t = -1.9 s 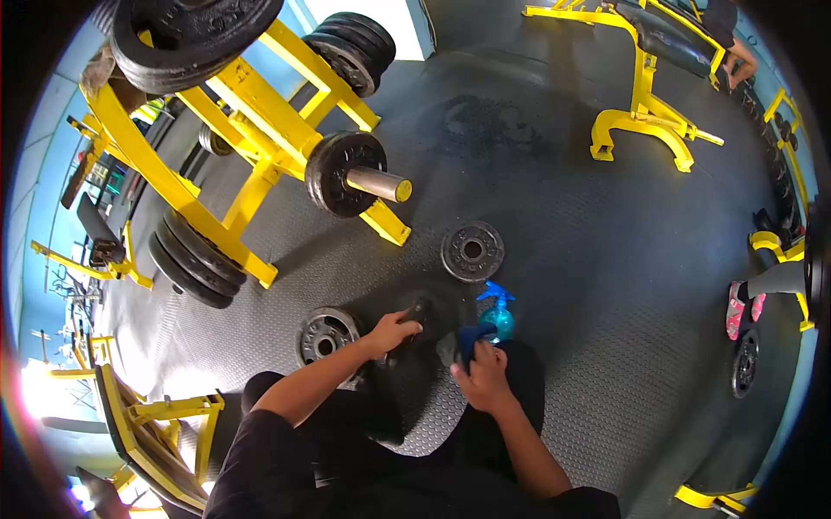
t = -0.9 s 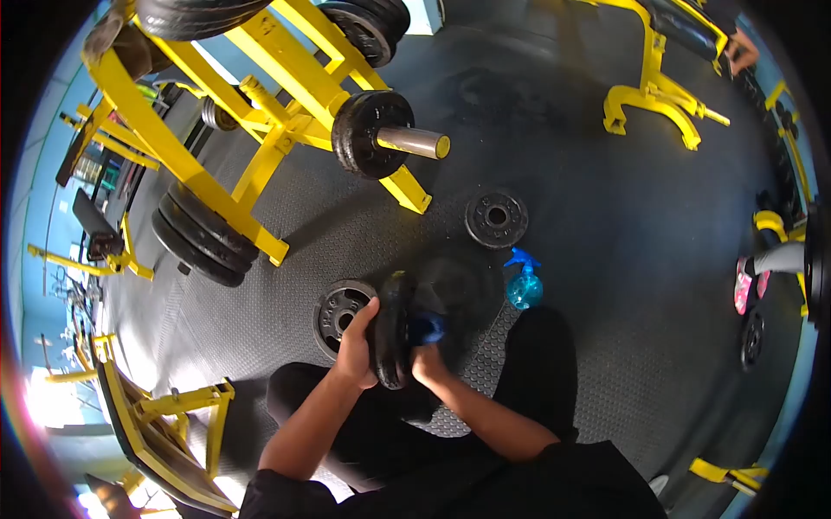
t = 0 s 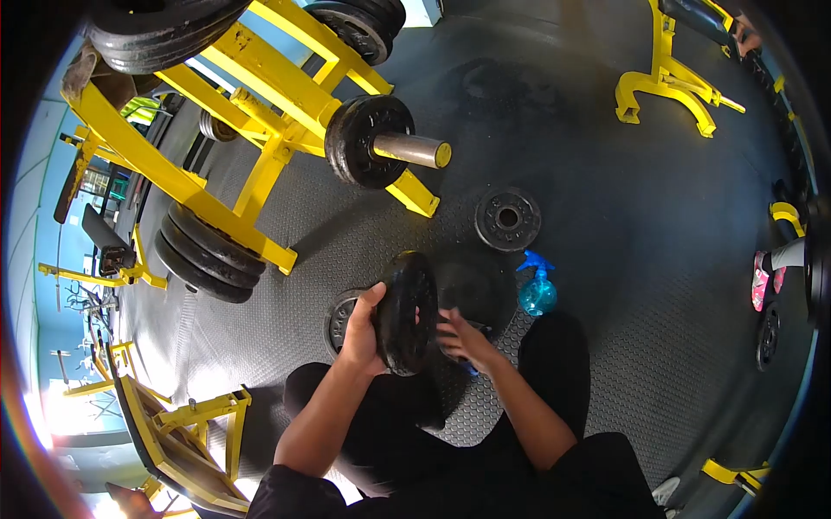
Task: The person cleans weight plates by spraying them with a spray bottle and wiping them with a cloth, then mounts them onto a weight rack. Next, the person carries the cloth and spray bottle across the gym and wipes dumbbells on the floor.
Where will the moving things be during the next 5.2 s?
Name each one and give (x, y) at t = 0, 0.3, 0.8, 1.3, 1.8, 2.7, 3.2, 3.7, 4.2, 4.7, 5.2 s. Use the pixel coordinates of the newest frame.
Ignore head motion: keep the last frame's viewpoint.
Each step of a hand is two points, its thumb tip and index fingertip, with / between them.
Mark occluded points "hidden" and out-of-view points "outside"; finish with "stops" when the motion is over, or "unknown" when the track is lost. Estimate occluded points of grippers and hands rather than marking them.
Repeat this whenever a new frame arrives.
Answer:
small black weight plate: (406, 313) (434, 267) (448, 161) (408, 146) (389, 143) stops
small black weight plate: (508, 218) (508, 218) (508, 218) (508, 218) (508, 218) (495, 227) (448, 292) (444, 309) stops
blue spray bottle: (538, 288) (538, 288) (538, 288) (538, 288) (538, 288) (538, 288) (538, 288) (528, 291) (433, 347) (428, 383) (446, 388)
left hand: (376, 284)/(418, 295) (434, 264)/(430, 248) (422, 167)/(401, 130) (388, 144)/(377, 109) (381, 155)/(354, 118) (365, 257)/(351, 232) (357, 263)/(343, 237) (360, 299)/(344, 267) (426, 326)/(425, 312) (402, 304)/(401, 284) (379, 300)/(374, 290)
right hand: (439, 328)/(442, 323) (451, 277)/(466, 247) (468, 158)/(476, 132) (423, 150)/(435, 125) (413, 184)/(430, 153) (480, 260)/(486, 219) (438, 331)/(433, 294) (513, 282)/(543, 267) (431, 347)/(455, 304) (460, 345)/(459, 318) (463, 354)/(468, 347)

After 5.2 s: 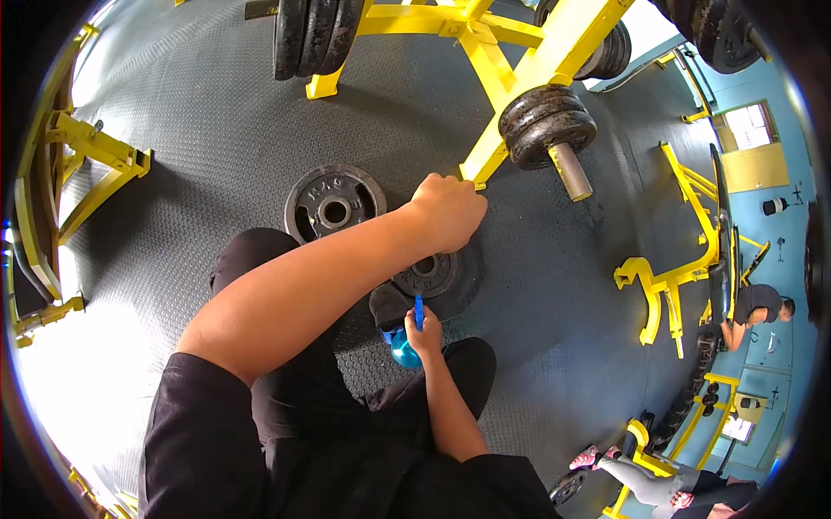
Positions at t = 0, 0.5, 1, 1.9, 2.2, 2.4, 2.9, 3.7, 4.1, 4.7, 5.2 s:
blue spray bottle: (408, 341) (404, 338) (408, 347) (491, 237) stops
blue and grey cloth: (388, 309) (388, 309) (388, 309) (388, 309) (387, 311) (400, 319) (410, 333) (442, 272) (420, 281) (431, 287) (420, 286)
left hand: (460, 230)/(459, 217) (471, 218)/(476, 209) (473, 220)/(474, 212) (480, 219)/(476, 212) (483, 224)/(480, 216) (482, 224)/(478, 216) (478, 225)/(475, 217) (467, 197)/(465, 186) (475, 192)/(472, 184) (479, 194)/(476, 188) (486, 197)/(484, 190)
right hand: (406, 315)/(410, 312) (402, 307)/(408, 307) (409, 315)/(412, 320) (454, 294)/(477, 280) (409, 308)/(421, 308) (421, 315)/(420, 309) (462, 324)/(459, 316) (412, 259)/(428, 244) (405, 295)/(406, 273) (389, 252)/(393, 233) (442, 271)/(461, 269)

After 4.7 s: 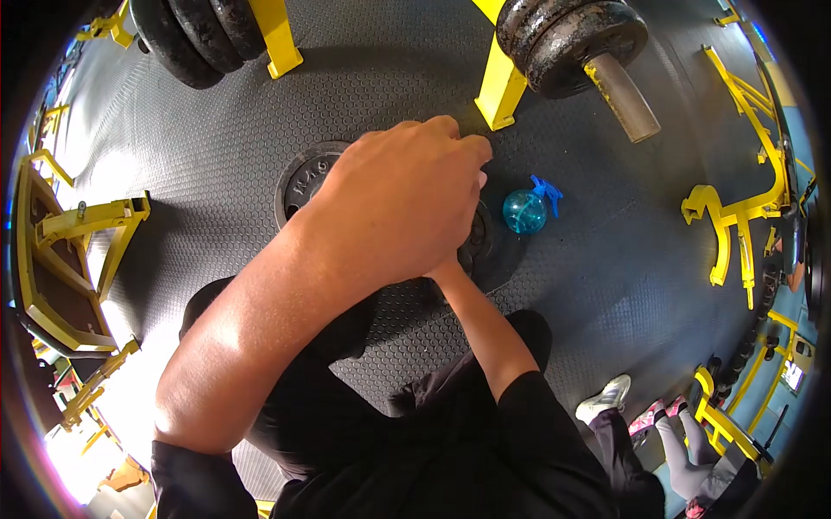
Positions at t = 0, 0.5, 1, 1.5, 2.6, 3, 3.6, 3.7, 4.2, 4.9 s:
small black weight plate: (478, 234) (478, 234) (478, 234) (478, 234) (465, 233) (478, 294) (467, 317) (472, 312) (476, 272) (530, 229)
blue and grey cloth: (465, 259) (453, 255) (486, 251) (468, 257) (478, 265) (443, 227) (454, 194) (409, 243) (355, 218) (414, 257)
left hand: (468, 175)/(467, 159) (483, 176)/(483, 158) (456, 171)/(458, 154) (462, 180)/(463, 160) (451, 282)/(457, 241) (496, 272)/(485, 281) (462, 292)/(492, 299) (457, 284)/(489, 302) (443, 230)/(480, 248) (595, 237)/(572, 228)
right hand: (399, 237)/(400, 211) (475, 239)/(499, 231) (434, 198)/(455, 185) (461, 278)/(452, 251) (546, 299)/(543, 291) (504, 336)/(498, 300) (483, 263)/(470, 242) (460, 288)/(421, 270) (444, 414)/(465, 329) (566, 267)/(553, 221)

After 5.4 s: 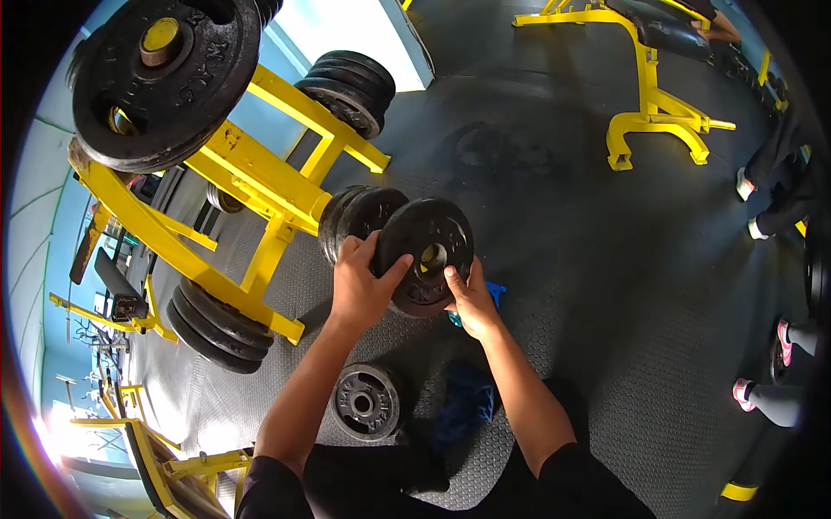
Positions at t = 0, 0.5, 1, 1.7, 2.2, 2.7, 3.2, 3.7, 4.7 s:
small black weight plate: (426, 257) (409, 242) (389, 237) stops
blue spray bottle: (478, 302) (478, 302) (478, 302) (478, 302) (460, 286) (464, 318) (435, 407) (405, 426) (407, 463)
left hand: (406, 260)/(381, 234) (393, 245)/(373, 213) (374, 268)/(346, 234) (336, 403)/(319, 375) (313, 393)/(305, 378) (325, 395)/(319, 377) (298, 385)/(294, 374) (319, 401)/(315, 389) (255, 386)/(248, 374)
right hand: (449, 266)/(454, 251) (422, 256)/(428, 245) (408, 295)/(417, 289) (441, 389)/(452, 368) (452, 284)/(475, 281) (448, 311)/(462, 307) (454, 401)/(428, 374) (406, 430)/(399, 398) (384, 451)/(393, 442)

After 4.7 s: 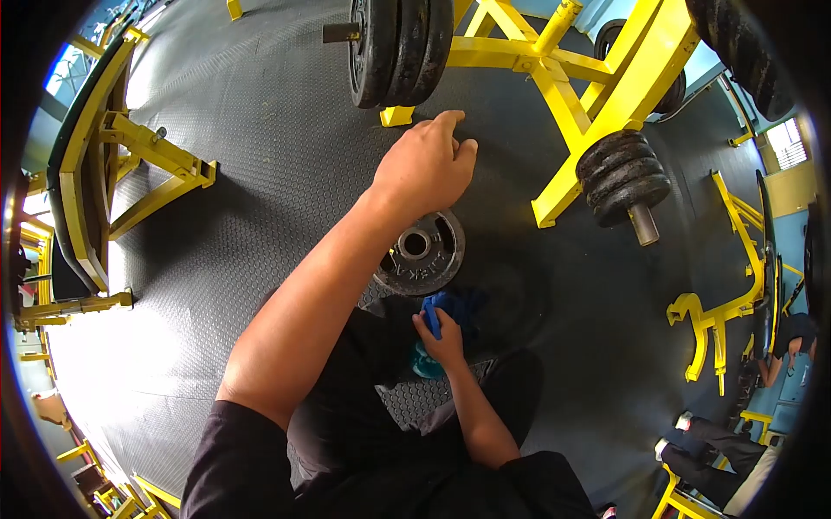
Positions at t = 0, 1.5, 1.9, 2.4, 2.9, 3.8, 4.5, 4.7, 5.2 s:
blue spray bottle: (428, 348) (459, 331) (547, 315) (547, 322) stops
blue and grey cloth: (460, 309) (460, 309) (460, 309) (460, 309) (444, 315) (445, 287) (432, 307) (428, 312) (465, 284)
left hand: (472, 145)/(453, 118) (483, 144)/(468, 121) (500, 164)/(485, 141) (514, 184)/(501, 160) (527, 182)/(513, 159) (478, 158)/(464, 138) (477, 173)/(466, 154) (466, 171)/(456, 161) (482, 164)/(473, 150)
right hand: (415, 317)/(424, 314) (451, 311)/(462, 298) (554, 294)/(562, 301) (531, 325)/(559, 313) (467, 326)/(479, 328) (432, 286)/(434, 263) (399, 289)/(397, 270) (444, 270)/(443, 251) (397, 234)/(402, 214)

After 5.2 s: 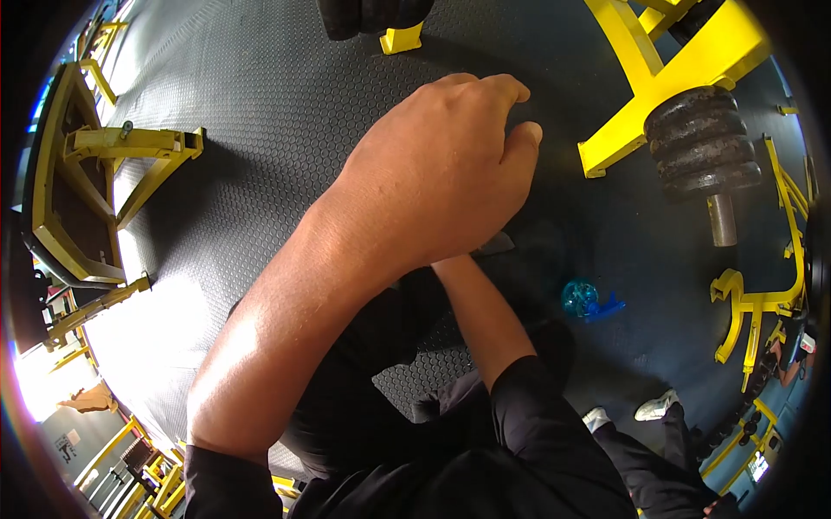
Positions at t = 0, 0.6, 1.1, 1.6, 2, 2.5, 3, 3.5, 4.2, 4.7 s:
larger weight plate with grip slots: (442, 235) (442, 235) (442, 235) (442, 235) (442, 235) (442, 235) (442, 235) (442, 235) (426, 200) (489, 226)
blue and grey cloth: (496, 243) (477, 241) (475, 244) (472, 247) (446, 256) (408, 269) (420, 260) (431, 251) (635, 326) (576, 340)
left hand: (516, 130)/(499, 99) (514, 108)/(494, 80) (503, 108)/(491, 86) (500, 106)/(490, 87) (496, 110)/(486, 92) (530, 116)/(520, 97) (520, 143)/(498, 148) (499, 136)/(484, 107) (380, 255)/(385, 234) (461, 293)/(455, 265)
right hand: (405, 195)/(412, 168) (458, 228)/(467, 198) (368, 233)/(366, 200) (393, 250)/(376, 236) (426, 152)/(436, 130) (423, 257)/(455, 235) (374, 260)/(368, 243) (451, 268)/(441, 246) (653, 358)/(657, 324) (619, 341)/(601, 329)

